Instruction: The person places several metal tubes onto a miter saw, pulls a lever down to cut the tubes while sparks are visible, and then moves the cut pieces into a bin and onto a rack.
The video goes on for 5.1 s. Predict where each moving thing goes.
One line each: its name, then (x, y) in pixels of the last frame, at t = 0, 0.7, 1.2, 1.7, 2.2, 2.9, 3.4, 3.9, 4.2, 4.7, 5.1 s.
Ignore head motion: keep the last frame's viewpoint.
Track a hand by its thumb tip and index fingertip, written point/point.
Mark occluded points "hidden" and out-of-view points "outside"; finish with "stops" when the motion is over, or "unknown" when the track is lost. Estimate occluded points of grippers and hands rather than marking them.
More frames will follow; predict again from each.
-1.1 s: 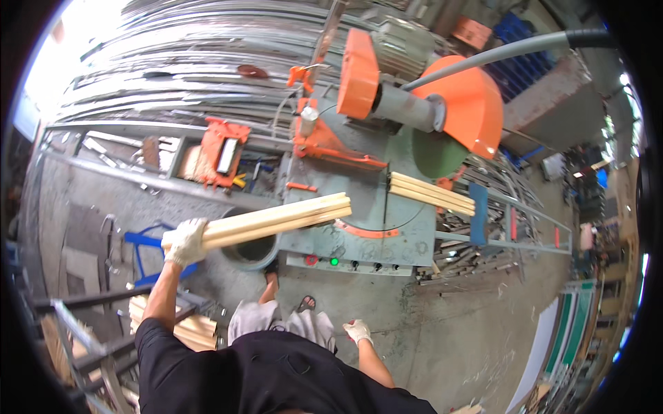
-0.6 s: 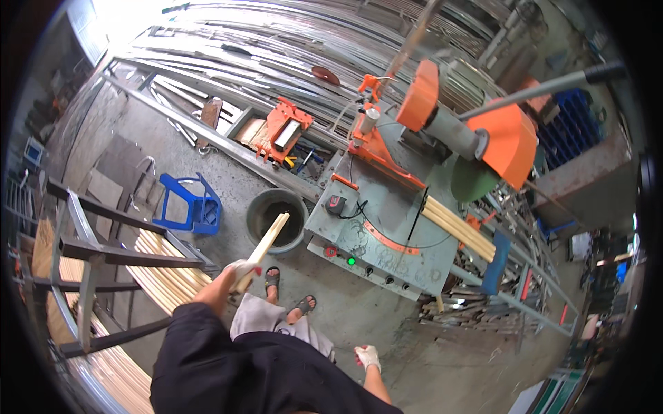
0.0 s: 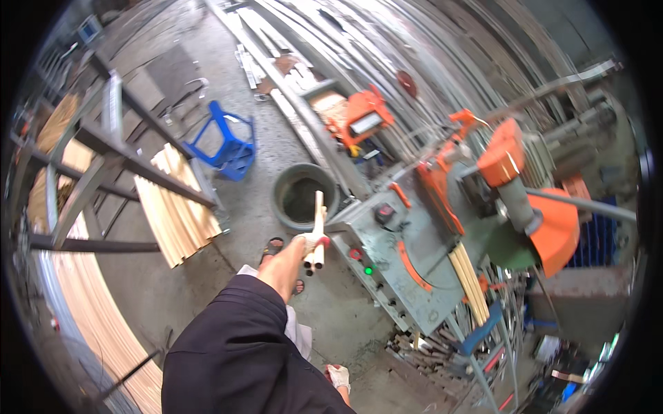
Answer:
bundle of long wood-colored tubes: (317, 231) (174, 283) (207, 188) (200, 191) hidden hidden hidden hidden hidden hidden hidden
bundle of short wood-colored tubes: (470, 282) (470, 282) (470, 282) (470, 282) (470, 282) (457, 310) (407, 374) (420, 328) (420, 328) (420, 328) hidden
left hand: (330, 245)/(323, 249) (182, 332)/(172, 322) (215, 216)/(213, 217) (223, 228)/(216, 219) (280, 264)/(274, 253) (312, 320)/(306, 314) (326, 315)/(321, 308) (310, 314)/(305, 308) (346, 289)/(343, 284) (367, 326)/(365, 321) (329, 383)/(329, 380)
right hand: (328, 365)/(328, 367) (327, 310)/(329, 311) (331, 313)/(338, 319) (312, 369)/(311, 373) (463, 344)/(471, 340) (459, 338)/(466, 332) (395, 400)/(397, 400) (402, 357)/(405, 355) (349, 394)/(342, 396) (241, 322)/(236, 317) (226, 331)/(227, 324)

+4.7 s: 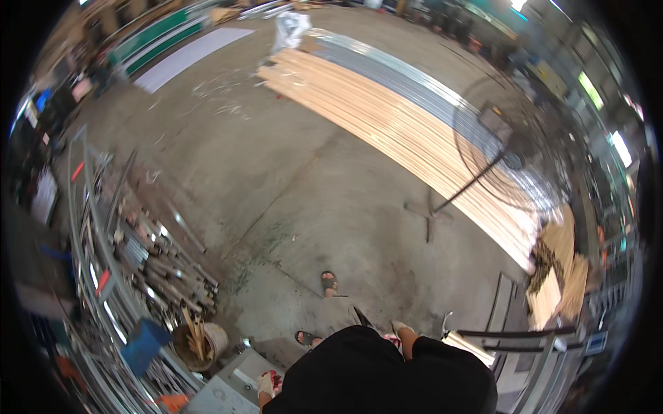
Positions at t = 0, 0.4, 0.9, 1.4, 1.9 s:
left hand: (273, 371)/(275, 372) (286, 303)/(286, 307) (324, 208)/(325, 210) (303, 182)/(305, 185) (317, 115)/(317, 118)
right hand: (385, 337)/(389, 338) (395, 321)/(394, 325) (407, 257)/(403, 260) (395, 203)/(394, 206) (397, 156)/(395, 158)

